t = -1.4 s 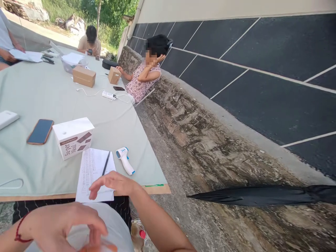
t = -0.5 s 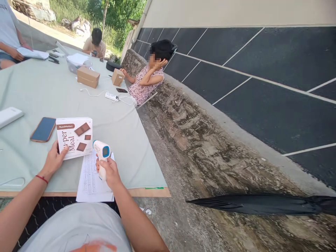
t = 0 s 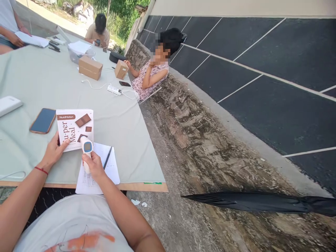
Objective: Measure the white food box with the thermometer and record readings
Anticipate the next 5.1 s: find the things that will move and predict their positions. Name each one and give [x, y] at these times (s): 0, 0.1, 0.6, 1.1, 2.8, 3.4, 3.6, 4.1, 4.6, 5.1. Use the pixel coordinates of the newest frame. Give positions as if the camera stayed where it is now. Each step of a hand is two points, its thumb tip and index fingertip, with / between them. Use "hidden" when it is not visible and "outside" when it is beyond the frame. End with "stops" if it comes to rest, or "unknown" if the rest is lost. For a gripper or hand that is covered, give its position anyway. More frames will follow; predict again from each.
white and blue infrared thermometer: [87, 150] [86, 151] [86, 151] [94, 154] [129, 154] stops
black pen: [108, 157] [108, 157] [108, 157] [108, 157] [124, 158] [111, 169] stops
left hand: [70, 139]/[67, 133] [70, 139]/[67, 133] [72, 140]/[67, 132] [73, 141]/[64, 128] [73, 144]/[62, 127] [72, 143]/[61, 127] unknown
right hand: [82, 154]/[84, 158] [81, 154]/[84, 158] [81, 155]/[84, 158] [90, 158]/[90, 158] [113, 159]/[113, 160] [100, 167]/[99, 168] stops

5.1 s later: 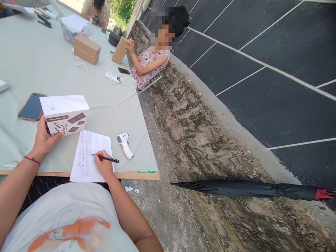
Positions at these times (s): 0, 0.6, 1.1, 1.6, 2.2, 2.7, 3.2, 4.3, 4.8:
white Super Meal food box: [65, 115] [65, 116] [64, 116] [71, 118] [71, 120] [71, 120] [71, 120] hidden [65, 115]
white and blue infrared thermometer: [124, 144] [124, 144] [124, 144] [124, 144] [102, 141] [81, 142] [81, 141] [97, 144] [126, 144]
black pen: [106, 157] [106, 158] [106, 158] [98, 148] stops
right hand: [96, 156]/[95, 157] [96, 156]/[96, 157] [98, 155]/[96, 156] [112, 148]/[109, 139] [100, 147]/[98, 150] [78, 147]/[81, 151] [78, 148]/[80, 151] [94, 150]/[96, 143] [123, 149]/[126, 144]

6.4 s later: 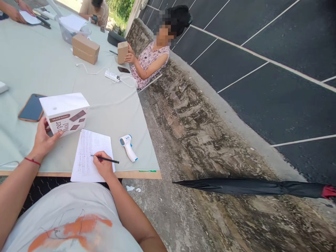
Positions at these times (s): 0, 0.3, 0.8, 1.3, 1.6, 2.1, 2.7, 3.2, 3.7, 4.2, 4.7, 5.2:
white Super Meal food box: [64, 115] [64, 114] [64, 115] [64, 115] [64, 114] [64, 114] [64, 115] [69, 119] stops
white and blue infrared thermometer: [128, 146] [128, 146] [128, 146] [128, 146] [128, 146] [128, 146] [128, 146] [128, 146] [122, 143] [91, 144] [81, 141] [82, 142]
black pen: [106, 159] [106, 159] [106, 159] [106, 159] [106, 159] [107, 159] [103, 158] [90, 154] stops
right hand: [95, 157]/[94, 158] [95, 157]/[94, 158] [95, 157]/[95, 158] [96, 157]/[96, 158] [96, 157]/[95, 158] [97, 157]/[97, 158] [106, 150]/[103, 142] [114, 147]/[116, 139] [119, 147]/[119, 147] [90, 150]/[90, 152] [78, 146]/[81, 149] [78, 146]/[80, 148]

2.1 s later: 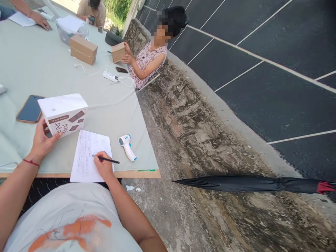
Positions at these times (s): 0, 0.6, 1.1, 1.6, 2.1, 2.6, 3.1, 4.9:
white Super Meal food box: [62, 115] [63, 116] [68, 120] [70, 120] [70, 121] [69, 119] [69, 119] [65, 119]
white and blue infrared thermometer: [127, 146] [127, 146] [127, 146] [121, 143] [90, 145] [80, 142] [80, 142] [120, 145]
black pen: [106, 159] [102, 158] [88, 155] stops
right hand: [96, 157]/[96, 158] [105, 150]/[102, 142] [113, 148]/[115, 139] [118, 147]/[118, 147] [89, 151]/[89, 152] [77, 147]/[80, 150] [77, 147]/[79, 149] [105, 151]/[102, 145]

